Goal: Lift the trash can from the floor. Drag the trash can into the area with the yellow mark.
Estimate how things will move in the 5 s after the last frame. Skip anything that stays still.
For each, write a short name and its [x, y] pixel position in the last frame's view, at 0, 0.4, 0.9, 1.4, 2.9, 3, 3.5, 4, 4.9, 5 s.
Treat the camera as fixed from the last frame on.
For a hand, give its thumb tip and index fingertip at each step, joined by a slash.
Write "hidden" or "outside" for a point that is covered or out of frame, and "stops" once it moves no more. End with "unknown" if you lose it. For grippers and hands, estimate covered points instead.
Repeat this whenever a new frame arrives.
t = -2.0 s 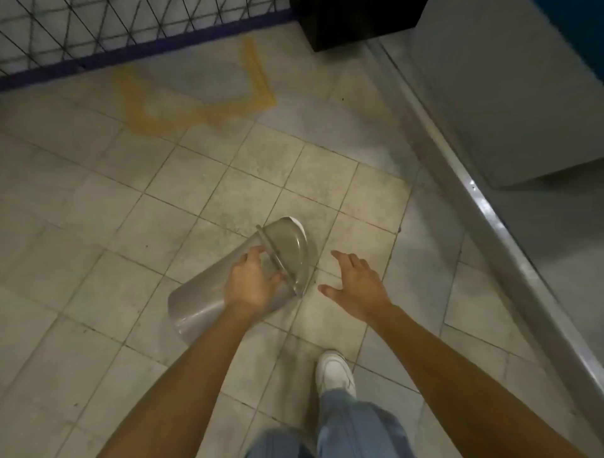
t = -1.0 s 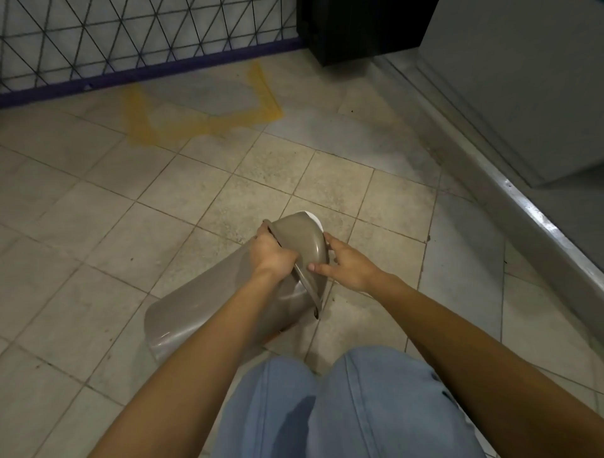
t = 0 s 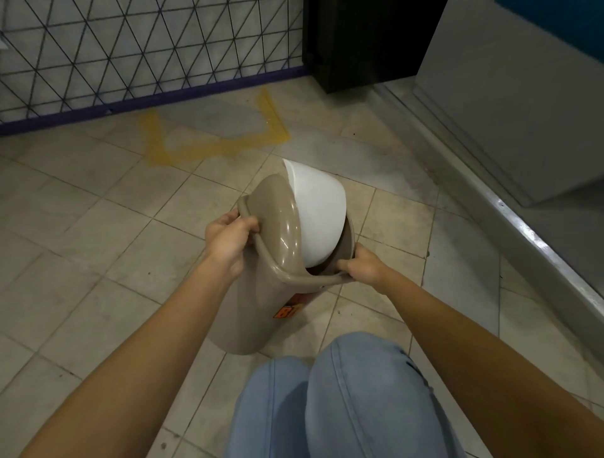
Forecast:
beige trash can with white swing lid: [278, 255] [281, 256] [277, 254] [268, 259] [256, 235] [256, 229] [252, 200] [242, 169] [228, 137] [224, 131]
left hand: [258, 230]/[256, 209] [240, 236]/[248, 220] [217, 261]/[232, 240] [208, 273]/[219, 258] [249, 287]/[200, 229] [247, 280]/[200, 225] [246, 243]/[199, 194] [237, 208]/[192, 162] [222, 176]/[185, 131] [219, 163]/[180, 126]
right hand: [333, 265]/[340, 251] [323, 274]/[328, 257] [314, 280]/[335, 240] [305, 294]/[325, 238] [288, 271]/[303, 189] [286, 265]/[301, 184] [282, 230]/[292, 157] [270, 196]/[280, 128] [258, 166]/[267, 108] [254, 161]/[263, 104]

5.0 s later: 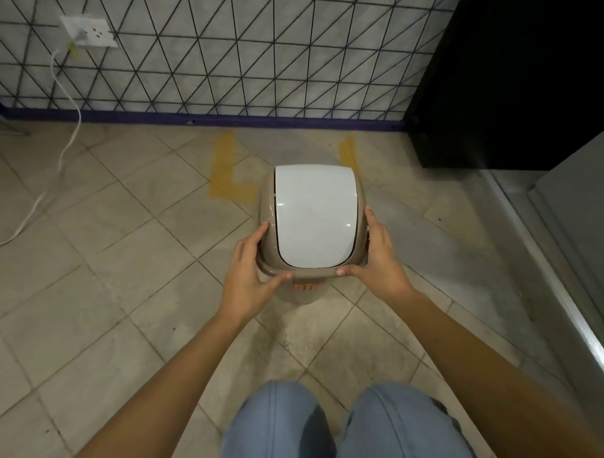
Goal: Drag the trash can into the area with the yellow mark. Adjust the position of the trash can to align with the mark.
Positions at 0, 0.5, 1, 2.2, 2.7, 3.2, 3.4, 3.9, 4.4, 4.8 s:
beige trash can with white swing lid: [311, 232] [307, 210] [303, 191] [292, 146] [294, 132] [293, 115] [292, 104] [289, 86] [289, 76] [289, 73]
left hand: [294, 272]/[264, 219] [290, 239]/[253, 198] [284, 216]/[250, 188] [274, 166]/[250, 143] [276, 154]/[263, 125] [276, 135]/[261, 106] [276, 124]/[261, 95] [274, 108]/[265, 86] [273, 100]/[274, 94] [274, 94]/[276, 88]
right hand: [334, 272]/[367, 206] [324, 244]/[356, 192] [321, 221]/[343, 189] [311, 173]/[330, 142] [313, 160]/[329, 116] [311, 140]/[326, 100] [311, 129]/[324, 92] [310, 111]/[314, 84] [310, 101]/[307, 92] [313, 97]/[308, 88]

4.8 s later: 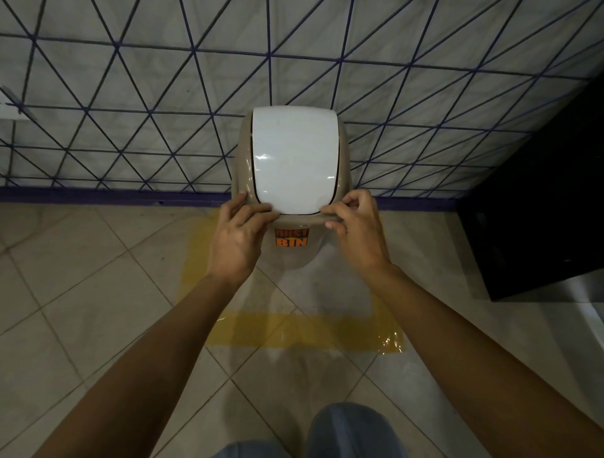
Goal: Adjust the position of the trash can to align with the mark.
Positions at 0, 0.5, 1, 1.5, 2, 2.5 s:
left hand: [266, 224]/[270, 212] [247, 212]/[232, 198] [250, 215]/[241, 192] [262, 213]/[239, 180] [268, 219]/[242, 175] [269, 219]/[240, 177]
right hand: [332, 222]/[323, 207] [333, 210]/[358, 189] [339, 215]/[358, 192] [333, 215]/[362, 178] [325, 216]/[358, 171] [326, 216]/[356, 171]

